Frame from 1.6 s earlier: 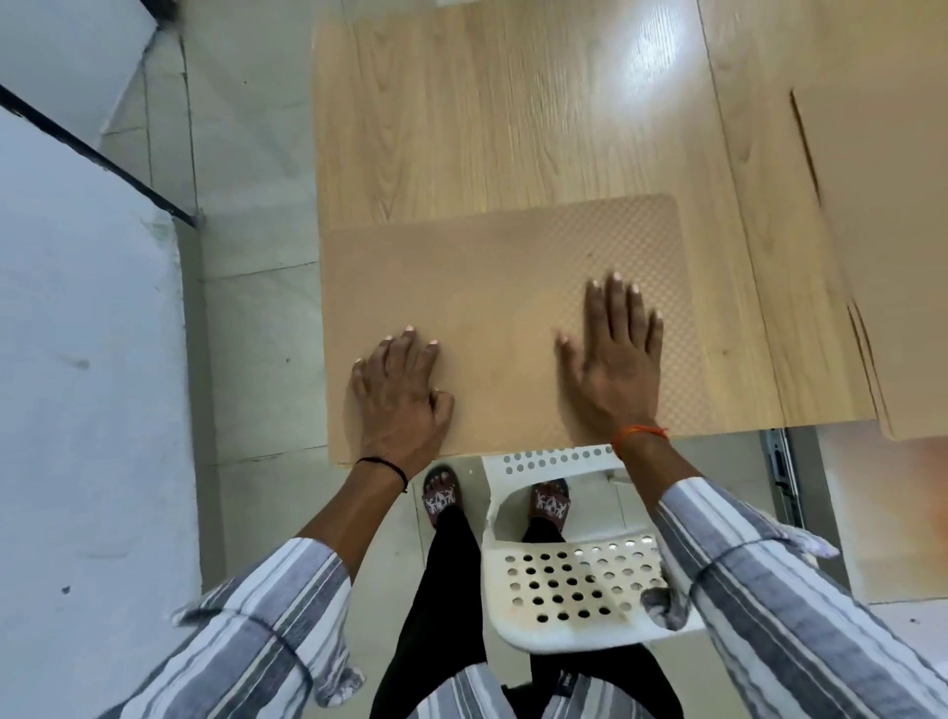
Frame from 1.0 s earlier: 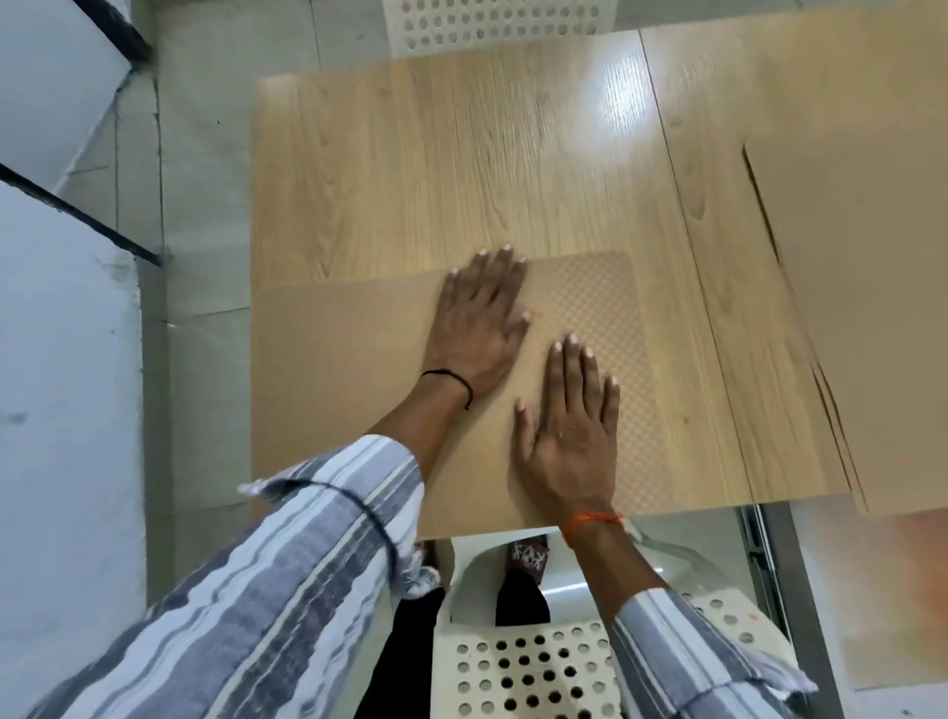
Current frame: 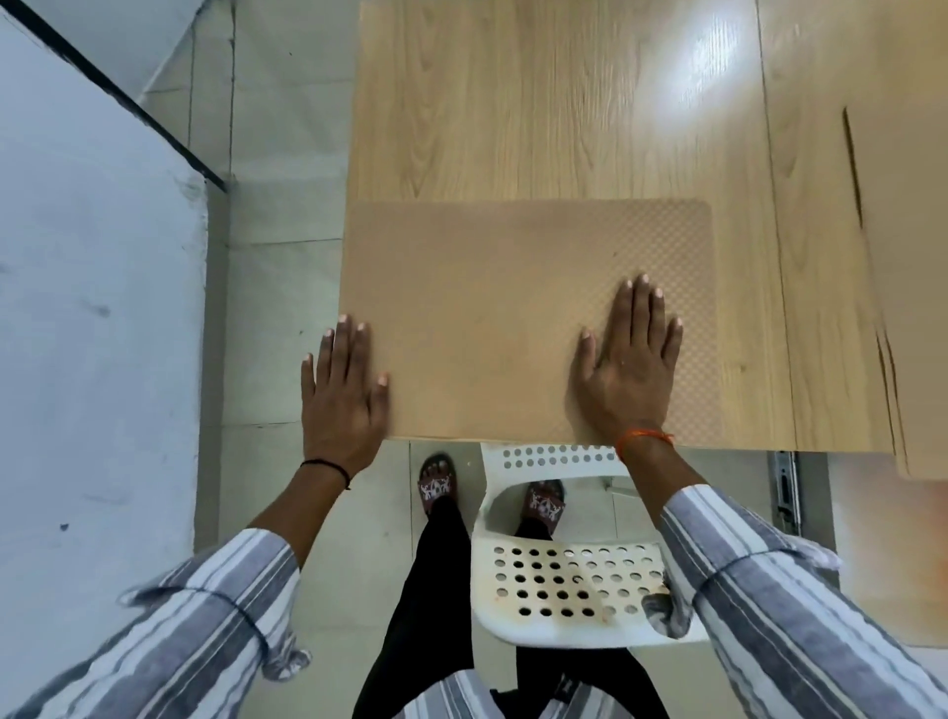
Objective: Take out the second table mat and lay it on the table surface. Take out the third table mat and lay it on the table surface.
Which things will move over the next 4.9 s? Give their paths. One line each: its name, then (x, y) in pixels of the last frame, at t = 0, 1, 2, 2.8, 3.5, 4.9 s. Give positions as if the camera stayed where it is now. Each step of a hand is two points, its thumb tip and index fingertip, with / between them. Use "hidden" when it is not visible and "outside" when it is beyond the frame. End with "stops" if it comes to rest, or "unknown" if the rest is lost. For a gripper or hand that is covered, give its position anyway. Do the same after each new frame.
tan textured table mat: (912, 274) (912, 274) (912, 274) (912, 274) (944, 279) (792, 331)
left hand: (379, 376)/(359, 326) (387, 374)/(378, 333) outside/(944, 444) (941, 467)/(918, 449) outside (828, 252)/(818, 241)
right hand: (593, 333)/(636, 287) (612, 379)/(642, 342) outside outside outside outside

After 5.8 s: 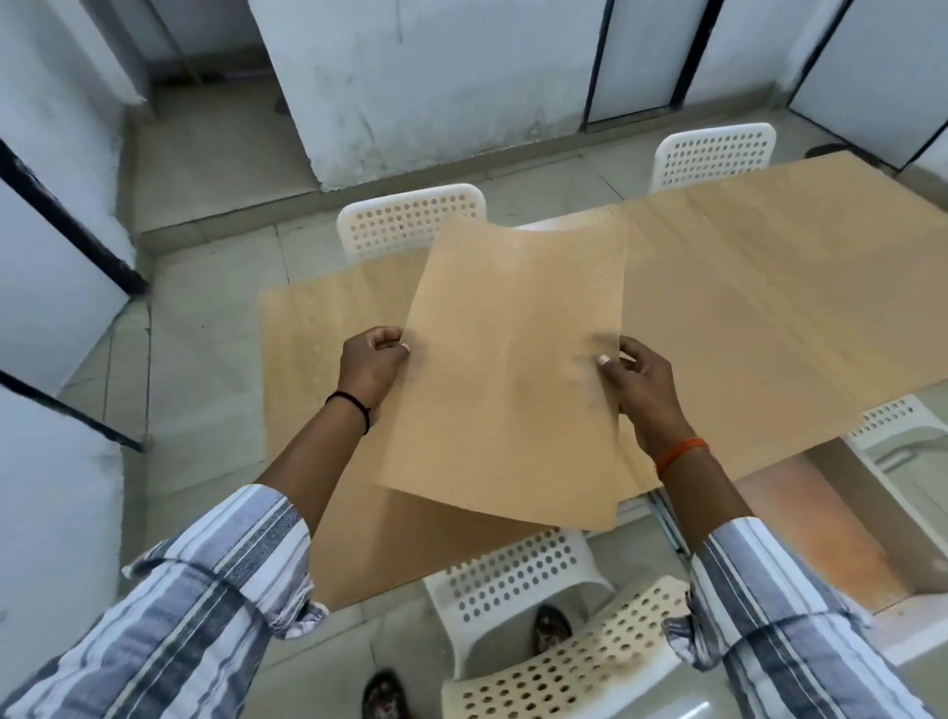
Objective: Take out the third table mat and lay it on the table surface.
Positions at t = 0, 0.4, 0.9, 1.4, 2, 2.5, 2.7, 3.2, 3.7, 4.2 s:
tan textured table mat: (510, 371) (403, 379) (346, 379) (332, 307) (393, 277) (407, 304) stops
left hand: (403, 351)/(410, 338) (294, 339)/(303, 330) (254, 313)/(252, 308) (252, 242)/(258, 238) (350, 222)/(354, 220) (385, 246)/(378, 235) (389, 249)/(378, 246) (381, 253)/(374, 257) (363, 258)/(352, 256) (397, 246)/(401, 258)
right hand: (599, 362)/(592, 341) (480, 371)/(474, 350) (413, 354)/(407, 339) (380, 293)/(382, 280) (430, 273)/(436, 264) (429, 324)/(435, 319) (418, 337)/(455, 339) (399, 331)/(434, 344) (339, 264)/(369, 286) (341, 271)/(359, 279)

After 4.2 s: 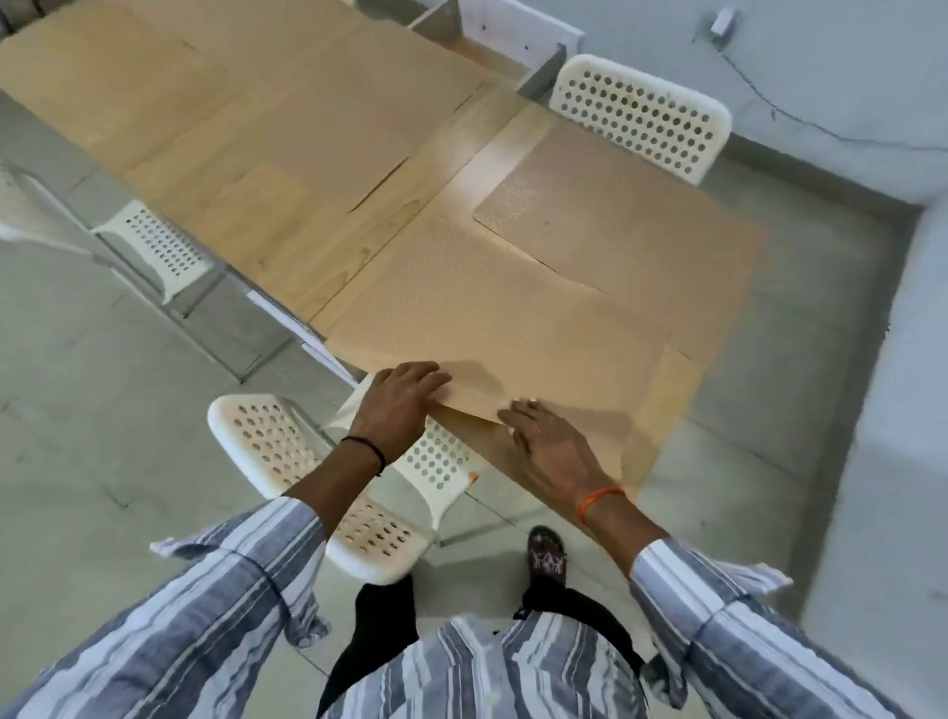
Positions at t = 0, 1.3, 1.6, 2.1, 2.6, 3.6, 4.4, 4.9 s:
tan textured table mat: (501, 338) (525, 360) stops
left hand: (424, 401)/(442, 379) (434, 422)/(468, 388) (433, 422)/(469, 385) (436, 422)/(469, 385) (495, 375)/(499, 357) (530, 313)/(546, 278) (530, 311)/(546, 278) (471, 264)/(469, 230)
right hand: (517, 428)/(502, 412) (518, 489)/(531, 455) (522, 490)/(533, 455) (524, 491)/(532, 452) (543, 428)/(572, 400) (560, 333)/(594, 309) (559, 341)/(593, 320) (557, 340)/(593, 317)

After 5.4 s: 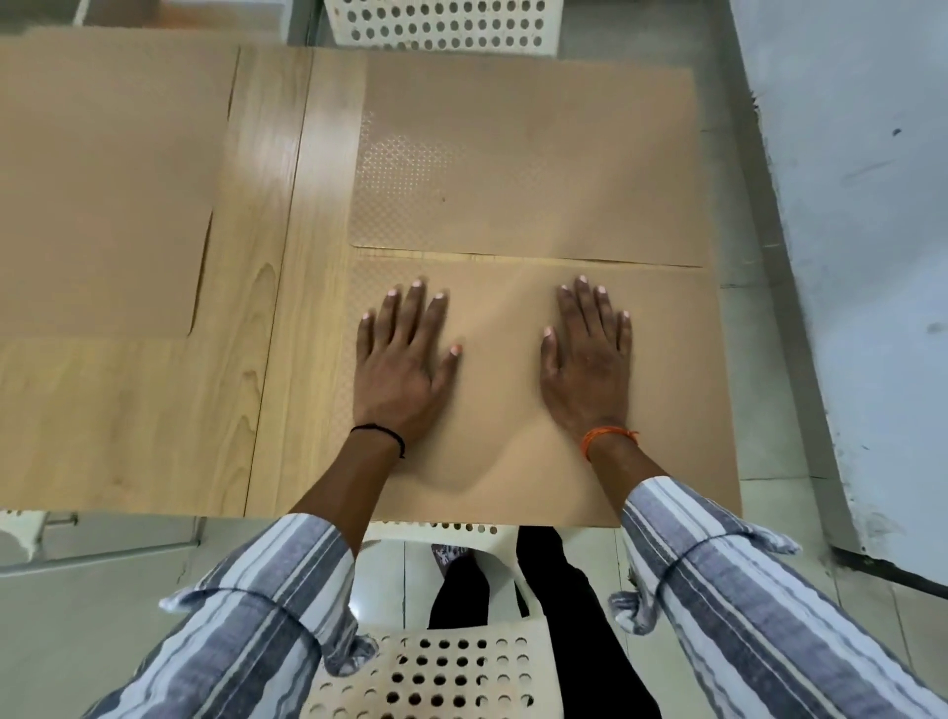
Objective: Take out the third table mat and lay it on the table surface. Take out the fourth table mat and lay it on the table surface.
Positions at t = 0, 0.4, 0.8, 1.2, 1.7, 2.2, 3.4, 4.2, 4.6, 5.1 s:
tan textured table mat: (104, 181) (104, 181) (104, 181) (104, 181) (104, 181) (104, 181) (104, 181) (104, 181) (111, 183) (120, 192)
left hand: (451, 344)/(436, 293) (405, 347)/(390, 297) (403, 350)/(388, 301) (442, 399)/(419, 343) (435, 469)/(420, 409) (405, 472)/(413, 449) outside outside outside outside
right hand: (554, 334)/(567, 290) (482, 383)/(517, 334) (534, 431)/(564, 379) (532, 447)/(568, 395) (599, 480)/(632, 427) (549, 497)/(546, 462) outside (79, 335)/(160, 278) (117, 318)/(191, 272) (122, 317)/(177, 289)

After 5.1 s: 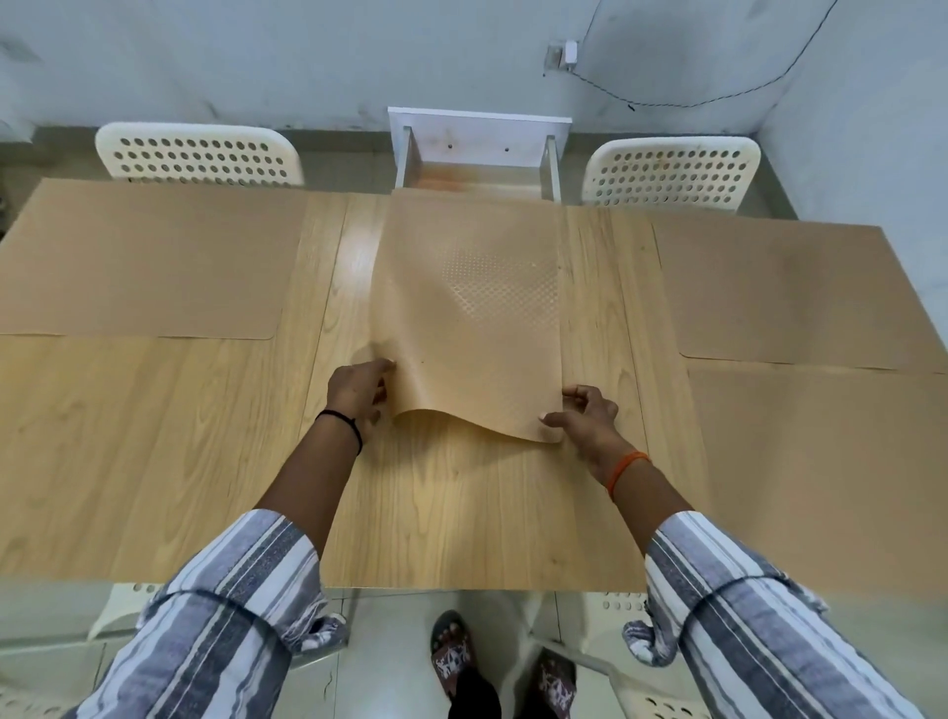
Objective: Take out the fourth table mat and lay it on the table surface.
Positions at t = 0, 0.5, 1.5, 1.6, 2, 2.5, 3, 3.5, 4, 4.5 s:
tan textured table mat: (470, 311) (469, 319) (506, 392) (515, 393) (528, 423) (444, 462) (153, 541) (71, 519) (87, 503) (62, 467)
left hand: (391, 363)/(390, 370) (373, 384)/(373, 373) (421, 393)/(412, 392) (433, 403)/(415, 371) (450, 428)/(448, 409) (318, 549)/(301, 567) outside outside outside outside
right hand: (540, 416)/(563, 392) (550, 402)/(560, 398) (601, 441)/(585, 410) (604, 447)/(591, 410) (637, 440)/(636, 410) (604, 466)/(554, 410) (230, 501)/(174, 458) (116, 460)/(78, 422) (118, 406)/(96, 377) (8, 536)/(12, 476)

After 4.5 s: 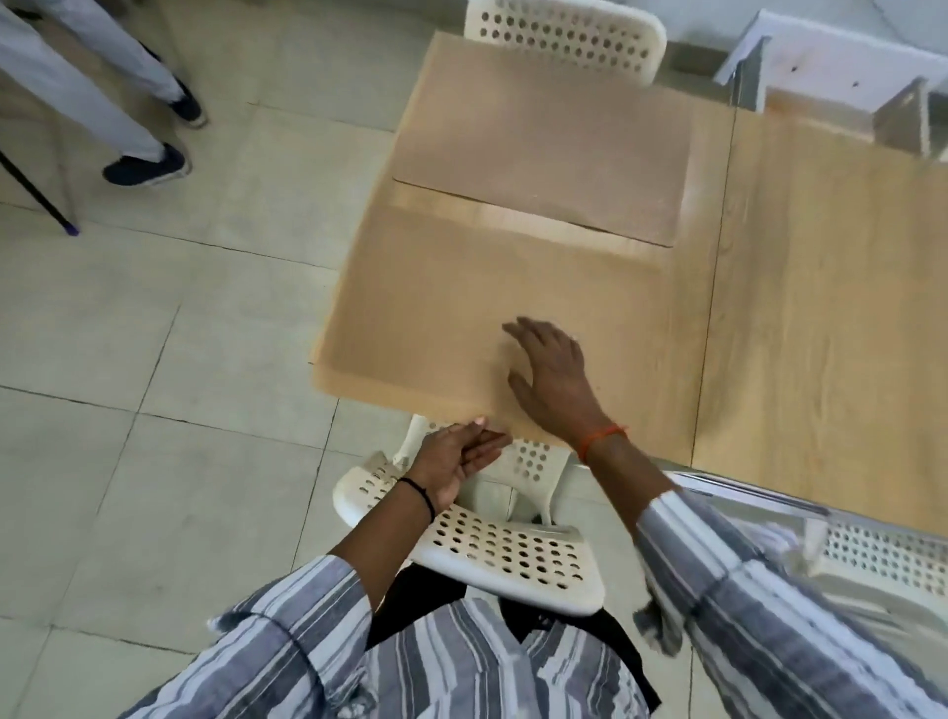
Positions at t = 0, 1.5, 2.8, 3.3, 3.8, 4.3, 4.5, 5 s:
left hand: (486, 421)/(494, 427) (449, 398)/(462, 359) (475, 254)/(487, 214) (477, 254)/(488, 214) (478, 254)/(489, 213) (477, 257)/(488, 217) (464, 250)/(471, 211) (437, 318)/(430, 274)
right hand: (515, 376)/(512, 326) (510, 416)/(514, 366) (532, 264)/(569, 233) (531, 306)/(577, 276) (588, 353)/(640, 330) (503, 284)/(522, 246) stops

